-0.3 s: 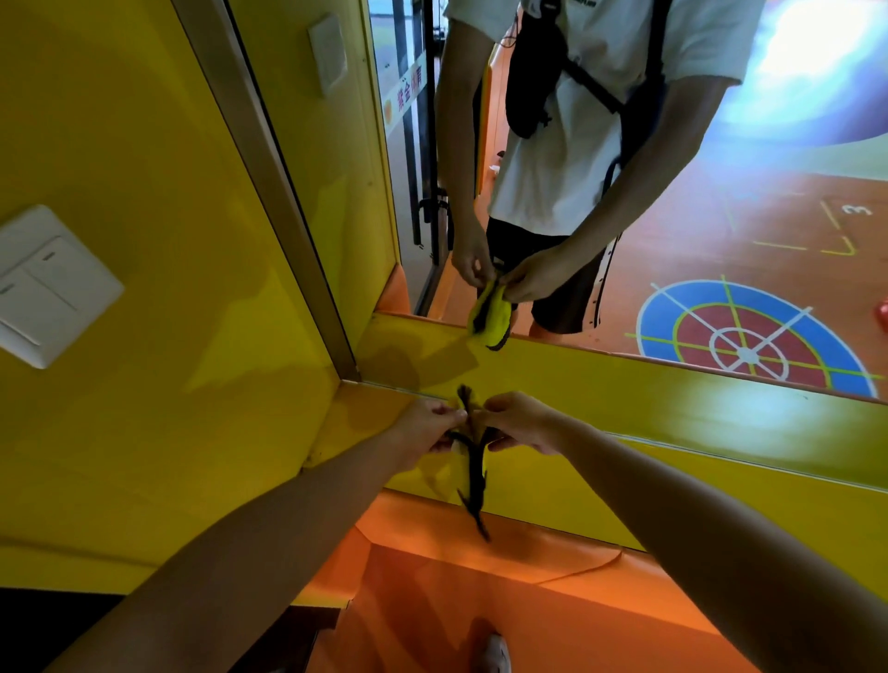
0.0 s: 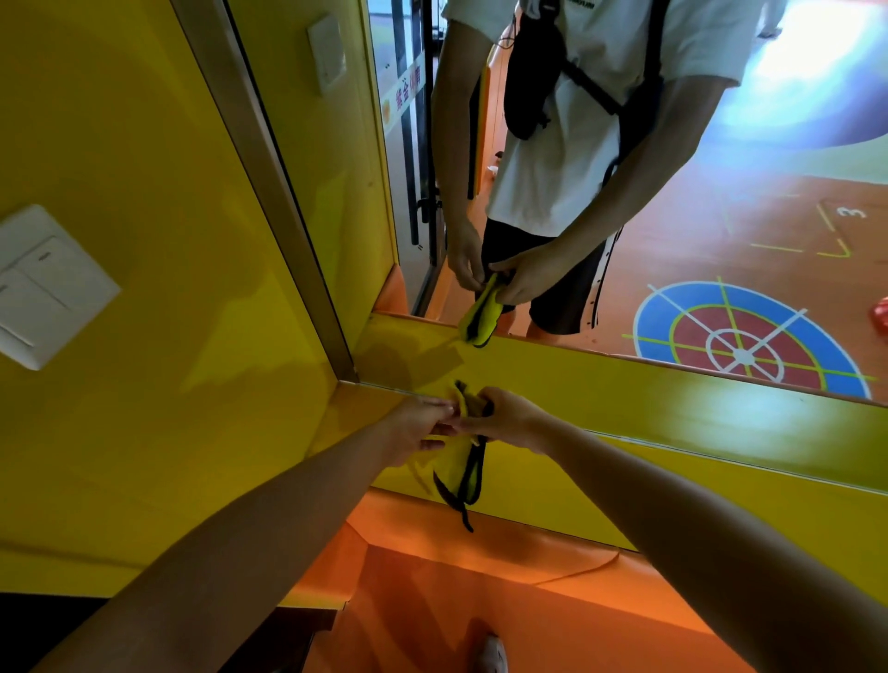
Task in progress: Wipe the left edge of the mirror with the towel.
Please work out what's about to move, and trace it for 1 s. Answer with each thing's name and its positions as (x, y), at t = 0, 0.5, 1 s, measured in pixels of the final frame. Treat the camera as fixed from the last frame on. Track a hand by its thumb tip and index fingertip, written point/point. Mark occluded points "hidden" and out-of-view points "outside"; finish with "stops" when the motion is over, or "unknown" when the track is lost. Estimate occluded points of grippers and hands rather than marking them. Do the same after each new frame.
yellow towel with black trim: (461, 458) (471, 436) (423, 388)
left hand: (453, 411)/(461, 412) (437, 427)/(443, 387) (383, 400)/(391, 382)
right hand: (450, 424)/(476, 422) (486, 407)/(481, 410) (461, 400)/(447, 390)

